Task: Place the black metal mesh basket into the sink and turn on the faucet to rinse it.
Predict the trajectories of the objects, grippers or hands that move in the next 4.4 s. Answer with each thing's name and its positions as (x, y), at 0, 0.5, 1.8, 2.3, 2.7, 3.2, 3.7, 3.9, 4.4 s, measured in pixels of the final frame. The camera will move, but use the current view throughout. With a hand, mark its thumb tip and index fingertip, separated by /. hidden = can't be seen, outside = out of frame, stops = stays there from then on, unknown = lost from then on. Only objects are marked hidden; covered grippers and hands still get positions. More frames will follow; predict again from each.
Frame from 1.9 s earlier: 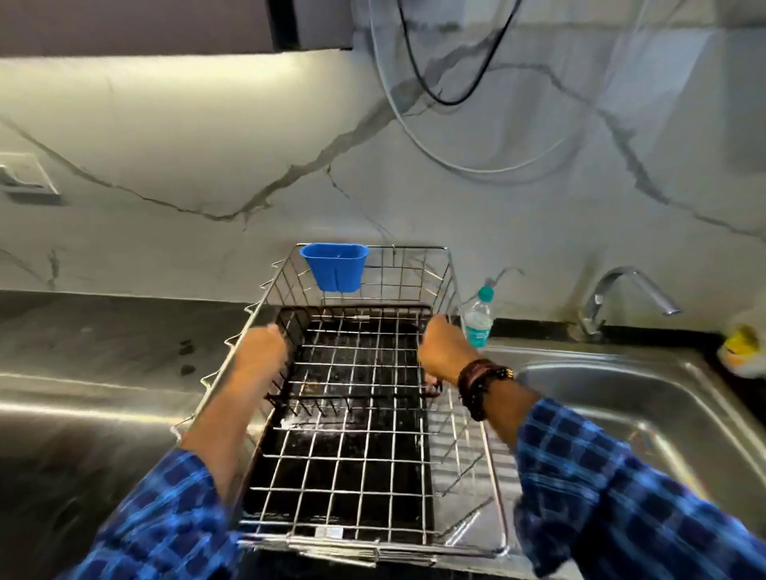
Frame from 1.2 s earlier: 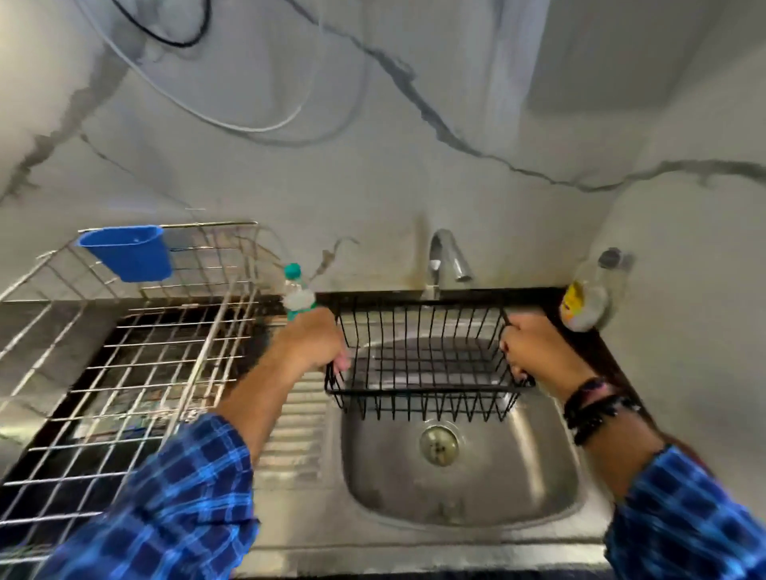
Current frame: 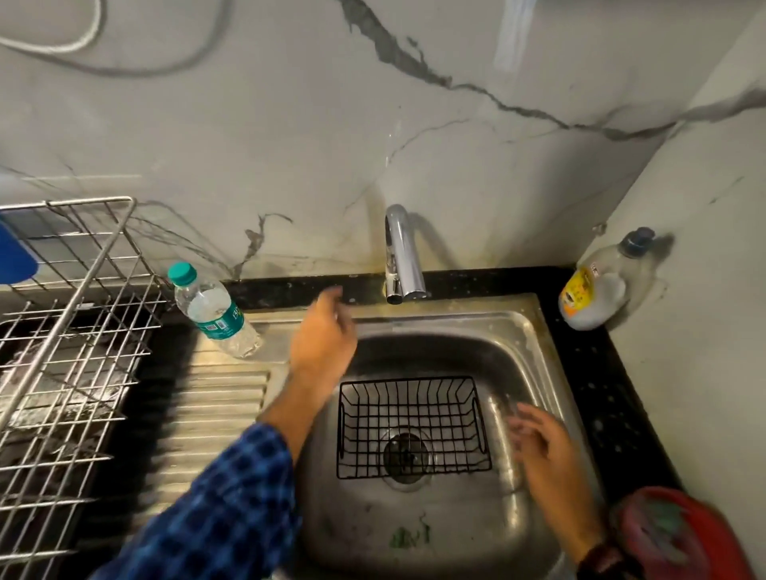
black wire basket: (410, 431) (410, 431) (468, 364) (449, 357) (430, 352) (428, 330) (444, 348) (438, 346) (427, 368)
left hand: (343, 308)/(339, 291) (372, 297)/(378, 297) (396, 383)/(401, 376) (378, 376)/(383, 364) (366, 376)/(366, 369) (350, 350)/(351, 337) (365, 367)/(372, 350) (367, 369)/(375, 353) (376, 379)/(377, 349)
right hand: (521, 427)/(515, 405) (569, 497)/(552, 477) (417, 374)/(403, 368) (458, 330)/(458, 332) (458, 344)/(460, 356) (411, 382)/(420, 346) (424, 365)/(416, 355) (454, 312)/(468, 296) (430, 319)/(435, 335)

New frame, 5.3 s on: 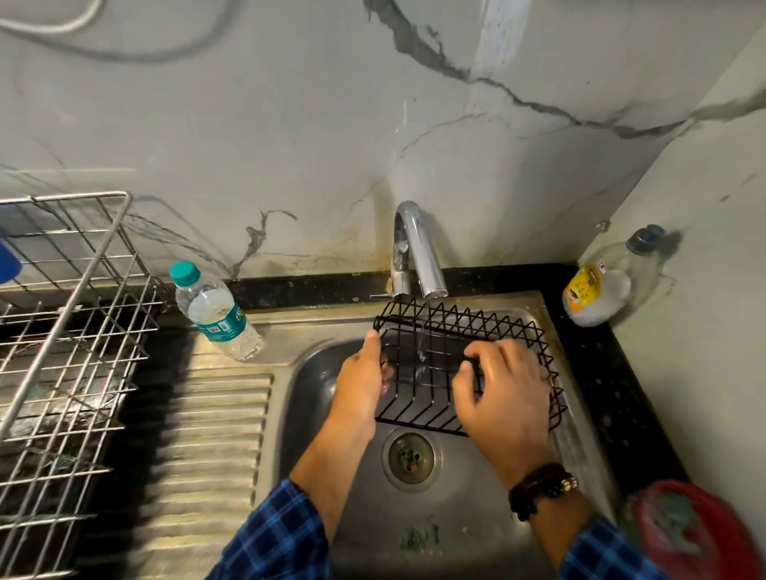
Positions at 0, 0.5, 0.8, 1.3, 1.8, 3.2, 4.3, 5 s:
black wire basket: (461, 362) (440, 354) (423, 368) (416, 396) (415, 381) (421, 377) (404, 391) (403, 383)
left hand: (376, 333)/(397, 350) (347, 333)/(372, 341) (338, 350)/(362, 366) (380, 350)/(391, 379) (373, 320)/(383, 356) (397, 295)/(396, 327) (414, 310)/(399, 337) (400, 293)/(400, 330)
right hand: (467, 363)/(473, 353) (431, 327)/(457, 290) (432, 323)/(477, 299) (391, 311)/(398, 311) (489, 330)/(457, 336) (404, 306)/(400, 332) (451, 291)/(438, 304) (416, 305)/(401, 326)

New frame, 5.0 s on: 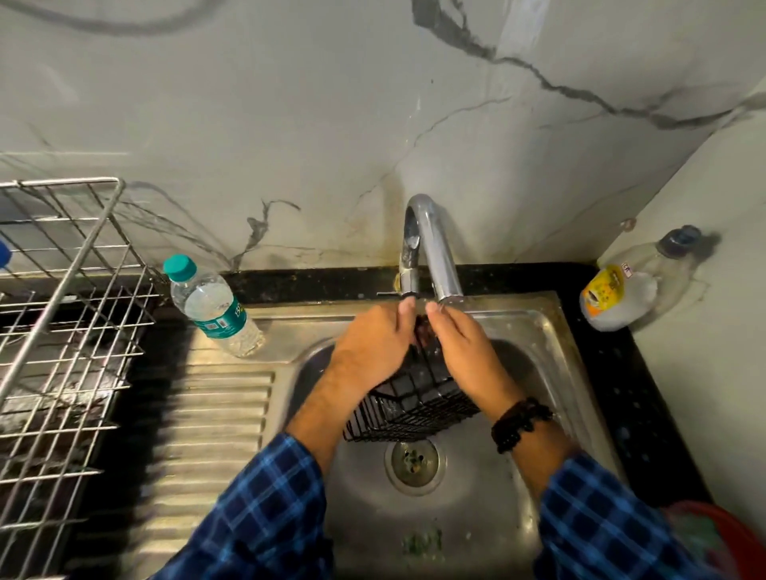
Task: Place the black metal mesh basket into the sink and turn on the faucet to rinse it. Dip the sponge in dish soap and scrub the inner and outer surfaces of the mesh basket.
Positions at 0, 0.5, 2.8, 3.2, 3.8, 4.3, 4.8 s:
black wire basket: (410, 389) (422, 421) (420, 389) (430, 443) (445, 434) (431, 450) (507, 562)
small green sponge: (692, 531) (692, 531) (692, 531) (692, 531) (692, 531) (681, 527) (759, 522)
left hand: (410, 293)/(408, 332) (377, 367)/(387, 396) (372, 319)/(405, 357) (374, 363)/(408, 398) (376, 507)/(367, 463) (347, 519)/(340, 480) outside/(381, 536)
right hand: (426, 306)/(410, 328) (466, 366)/(488, 405) (488, 322)/(448, 329) (512, 391)/(451, 401) (549, 462)/(484, 434) (677, 552)/(678, 523) (747, 544)/(759, 531)

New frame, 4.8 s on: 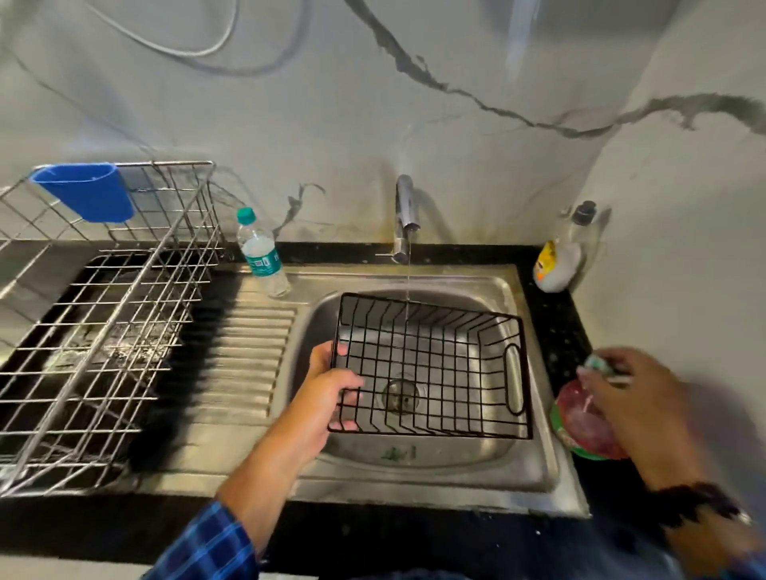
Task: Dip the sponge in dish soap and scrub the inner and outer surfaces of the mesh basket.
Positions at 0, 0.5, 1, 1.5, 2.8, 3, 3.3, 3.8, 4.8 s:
black wire basket: (429, 367) (477, 374) (440, 339) (444, 338) (431, 334) (427, 319) (417, 314) (446, 333) (406, 336)
small green sponge: (598, 366) (393, 372) (386, 379) hidden hidden (348, 393) (376, 357) (401, 301) hidden
left hand: (363, 380)/(355, 351) (405, 410)/(397, 365) (373, 383)/(369, 342) (365, 370)/(362, 331) (365, 336)/(360, 319) (345, 323)/(348, 315) (338, 315)/(342, 308) (366, 329)/(365, 335) (345, 353)/(338, 337)
right hand: (584, 373)/(591, 364) (398, 371)/(391, 363) (387, 381)/(386, 374) (385, 379)/(380, 370) (357, 364)/(350, 364) (351, 391)/(340, 393) (379, 355)/(372, 351) (392, 300)/(389, 292) (461, 317)/(456, 316)

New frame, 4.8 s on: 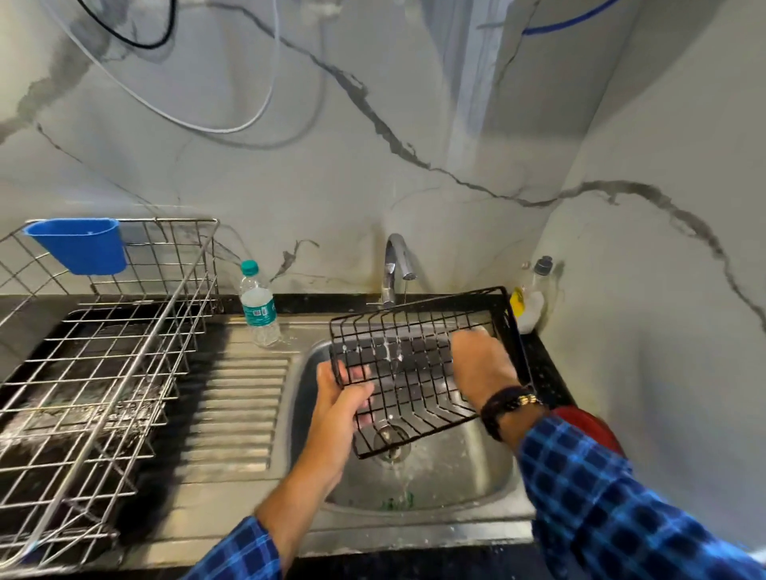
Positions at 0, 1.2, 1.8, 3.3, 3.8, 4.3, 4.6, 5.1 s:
black wire basket: (425, 368) (449, 371) (452, 364) (433, 371) (442, 364) (461, 356) (417, 363) (446, 376)
small green sponge: hidden (388, 368) (379, 356) (413, 339) (388, 322) (430, 325) (452, 327) (410, 334)
left hand: (371, 388)/(363, 372) (385, 376)/(379, 368) (381, 363)/(378, 360) (382, 370)/(361, 346) (383, 380)/(381, 377) (395, 385)/(392, 377) (371, 383)/(361, 370) (384, 394)/(379, 386)
right hand: (463, 353)/(457, 353) (387, 374)/(378, 359) (371, 364)/(368, 356) (416, 339)/(419, 333) (390, 331)/(390, 319) (379, 349)/(377, 337) (472, 318)/(469, 321) (417, 347)/(410, 334)

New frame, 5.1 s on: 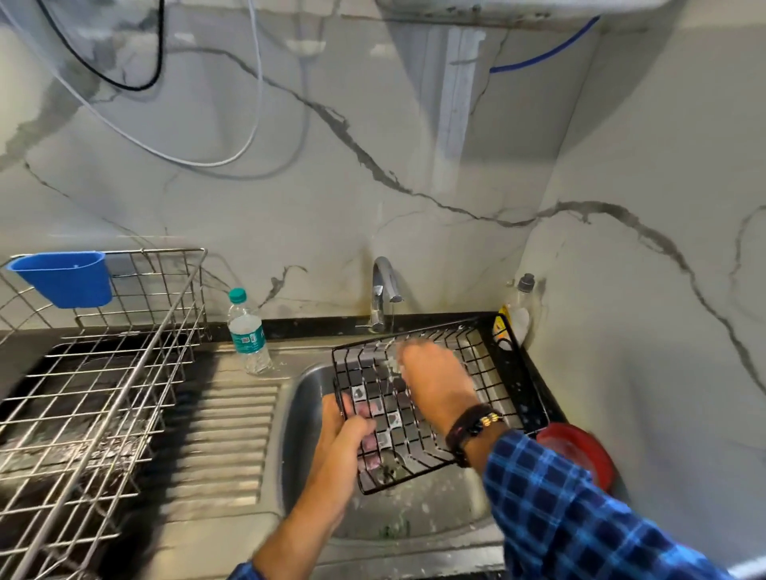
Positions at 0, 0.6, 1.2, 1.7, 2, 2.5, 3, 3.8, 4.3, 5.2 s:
black wire basket: (433, 397) (403, 378) (394, 376) (399, 360) (396, 353) (386, 342) (369, 337) (385, 336) (372, 420) (400, 343)
small green sponge: (397, 356) (421, 376) (443, 395) (390, 398) (438, 377) (399, 383) (358, 402) (390, 414) hidden hidden
left hand: (372, 419)/(367, 410) (351, 386)/(347, 364) (356, 395)/(347, 376) (360, 385)/(348, 361) (340, 390)/(333, 362) (331, 388)/(325, 358) (312, 382)/(305, 363) (352, 390)/(333, 375) (342, 372)/(341, 378) (325, 332)/(346, 364)
right hand: (404, 369)/(398, 357) (457, 389)/(450, 392) (457, 397)/(446, 398) (391, 396)/(384, 398) (442, 368)/(436, 369) (404, 376)/(399, 370) (350, 407)/(347, 400) (401, 402)/(367, 406) (417, 487)/(419, 489) (411, 418)/(414, 406)

